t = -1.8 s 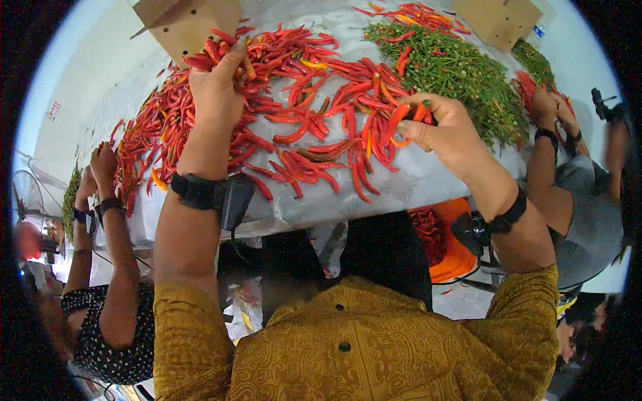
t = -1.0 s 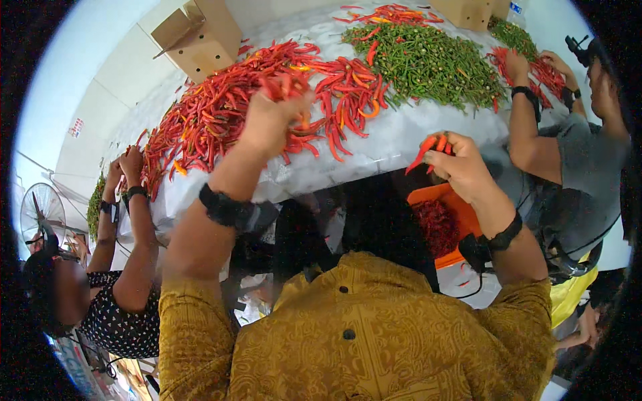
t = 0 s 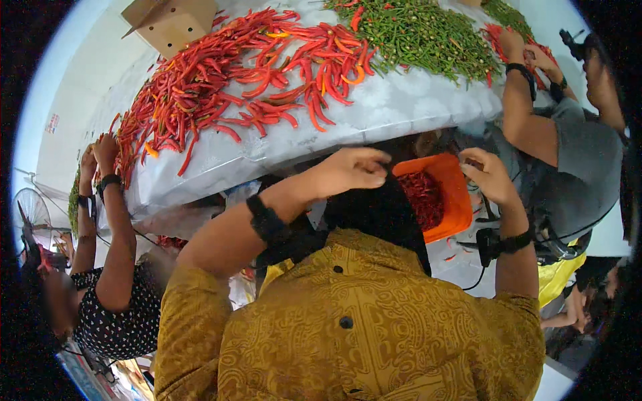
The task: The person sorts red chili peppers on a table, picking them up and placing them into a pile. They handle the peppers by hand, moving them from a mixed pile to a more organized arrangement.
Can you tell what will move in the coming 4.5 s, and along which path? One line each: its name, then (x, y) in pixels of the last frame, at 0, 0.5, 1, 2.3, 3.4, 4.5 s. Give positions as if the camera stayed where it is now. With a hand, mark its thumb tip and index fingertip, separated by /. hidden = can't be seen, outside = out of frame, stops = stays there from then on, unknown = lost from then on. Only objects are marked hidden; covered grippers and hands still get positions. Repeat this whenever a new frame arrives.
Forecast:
left hand: (381, 183)/(387, 160) (268, 175)/(267, 159) (192, 162)/(187, 155) (186, 115)/(185, 103) (169, 134)/(161, 125) (168, 136)/(161, 127)
right hand: (464, 169)/(460, 157) (370, 132)/(358, 118) (257, 156)/(242, 146) (279, 75)/(280, 60) (298, 39)/(294, 32) (294, 45)/(290, 39)

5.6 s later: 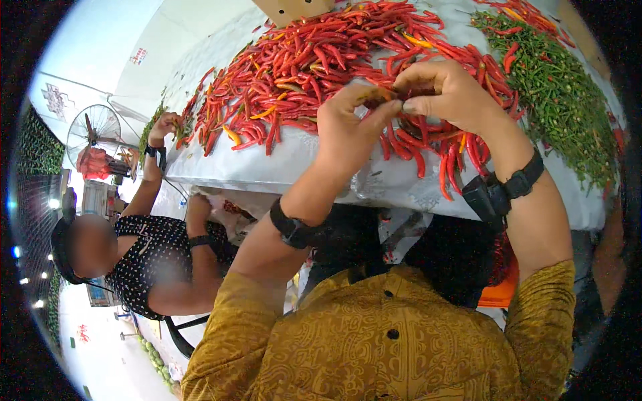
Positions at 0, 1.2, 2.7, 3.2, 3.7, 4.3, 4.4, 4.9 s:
yellow-orange chili pepper: (387, 95) (455, 63) (456, 67) (458, 69) (459, 70) (456, 69) (449, 74) (451, 55)
dark greenish chili pepper: hidden hidden hidden hidden hidden (308, 94) (310, 81) (410, 58)
left hand: (393, 106)/(387, 98) (317, 141)/(308, 123) (324, 106)/(313, 94) (301, 103)/(304, 88) (309, 105)/(305, 90) (317, 97)/(311, 85) (321, 91)/(314, 79) (403, 70)/(398, 55)
right hand: (407, 107)/(396, 89) (446, 45)/(434, 41) (442, 46)/(429, 40) (443, 46)/(431, 42) (444, 48)/(432, 43) (439, 49)/(425, 44) (431, 55)/(419, 51) (420, 51)/(413, 52)

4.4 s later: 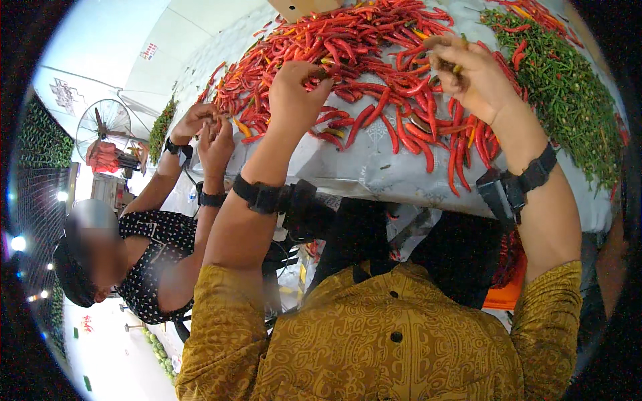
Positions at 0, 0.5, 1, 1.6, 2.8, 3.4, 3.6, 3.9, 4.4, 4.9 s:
yellow-orange chili pepper: (456, 68) (459, 49) (463, 63) (450, 59) hidden hidden hidden hidden hidden hidden
dark greenish chili pepper: (319, 74) (418, 51) (446, 50) hidden hidden hidden hidden hidden hidden hidden
long red chili pepper: hidden hidden (347, 84) (407, 63) (462, 71) (444, 58) (447, 53) (467, 75) (471, 69) (486, 61)
red chili pepper: hidden hidden hidden hidden (347, 94) (402, 38) (415, 39) (452, 30) (460, 28) (482, 22)
left hand: (331, 84)/(323, 73) (411, 64)/(406, 49) (346, 91)/(347, 79) (399, 65)/(393, 50) (343, 100)/(349, 83) (406, 53)/(399, 37) (413, 53)/(406, 39) (333, 62)/(327, 54) (302, 118)/(298, 106) (322, 125)/(316, 112)
right hand: (438, 49)/(427, 45) (427, 45)/(420, 46) (452, 33)/(440, 36) (411, 78)/(400, 58) (436, 44)/(425, 40) (413, 67)/(405, 54) (419, 61)/(412, 52) (437, 40)/(425, 40) (449, 31)/(445, 38) (471, 27)/(460, 23)

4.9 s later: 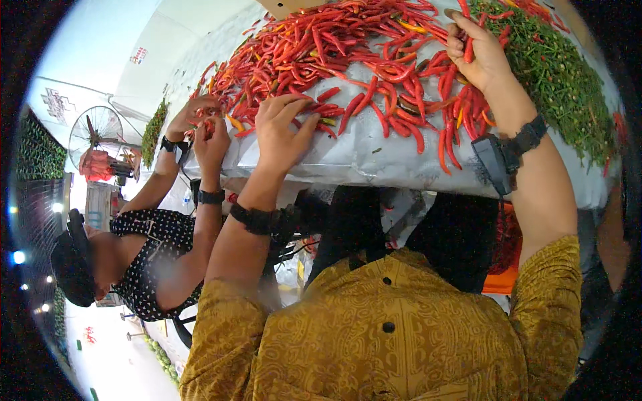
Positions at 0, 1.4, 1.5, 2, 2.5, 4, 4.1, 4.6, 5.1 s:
long red chili pepper: (469, 47) (470, 47) (471, 47) (469, 48) (470, 47) (472, 37) (469, 64) (444, 239) (458, 256)
red chili pepper: (464, 10) (463, 9) (464, 9) (461, 10) (463, 10) outside outside hidden hidden
green-red chili pepper: (327, 121) (324, 123) (325, 122) (317, 129) (327, 111) (299, 61) (295, 67) (450, 210) hidden
left hand: (313, 116)/(307, 103) (317, 129)/(315, 115) (319, 129)/(317, 115) (316, 136)/(314, 121) (326, 119)/(334, 100) (305, 71)/(296, 67) (306, 74)/(297, 70) (442, 209)/(440, 195) (444, 252)/(456, 234)
right hand: (454, 15)/(443, 13) (455, 16)/(443, 14) (456, 16)/(443, 13) (454, 16)/(444, 16) (451, 15)/(445, 18) outside/(434, 2) (439, 18)/(423, 23) (444, 197)/(416, 206) (468, 218)/(444, 214)

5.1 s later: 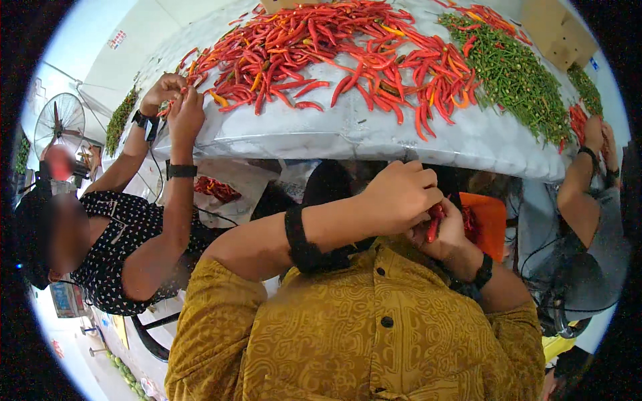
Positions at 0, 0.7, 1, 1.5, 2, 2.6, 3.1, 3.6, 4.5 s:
curved red chili pepper: (309, 104) (309, 104) (309, 104) (309, 104) (309, 104) (316, 89) (342, 82) (339, 79) (344, 84)
left hand: (424, 216)/(433, 198) (344, 161)/(346, 143) (273, 110)/(270, 96) (262, 108)/(262, 97) (267, 115)/(265, 102) (312, 100)/(308, 91) (336, 96)/(333, 87) (330, 96)/(326, 82) (337, 98)/(332, 88)
right hand: (438, 192)/(417, 188) (504, 225)/(506, 212) (481, 184)/(473, 167) (357, 45)/(347, 39) (367, 48)/(361, 44) (355, 66)/(347, 56) (347, 88)/(336, 81) (348, 81)/(339, 77) (377, 44)/(369, 37)

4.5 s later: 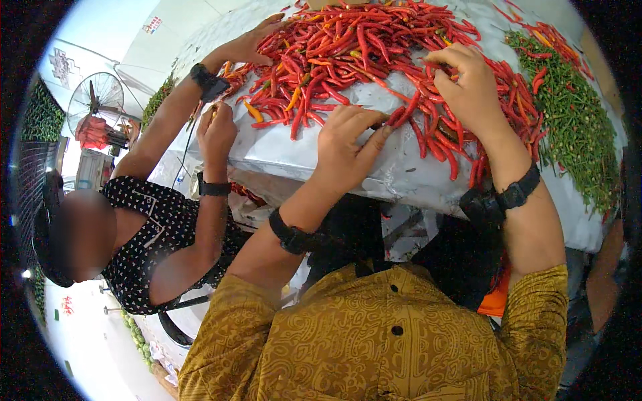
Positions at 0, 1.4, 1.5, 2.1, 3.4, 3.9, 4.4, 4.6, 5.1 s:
slender red chili pepper: hidden (337, 142) (337, 142) hidden (349, 160) (358, 155) (397, 152) stops
left hand: (385, 132)/(381, 119) (327, 95)/(314, 83) (329, 94)/(316, 81) (378, 116)/(376, 92) (345, 180)/(345, 134) (362, 167)/(361, 129) (383, 140)/(370, 100) (389, 137)/(379, 99) (381, 132)/(372, 108)
right hand: (439, 71)/(430, 59) (423, 104)/(426, 96) (423, 102)/(426, 93) (419, 105)/(411, 88) (447, 67)/(447, 63) (446, 89)/(436, 79) (448, 78)/(450, 73) (447, 79)/(447, 72) (439, 120)/(432, 110)

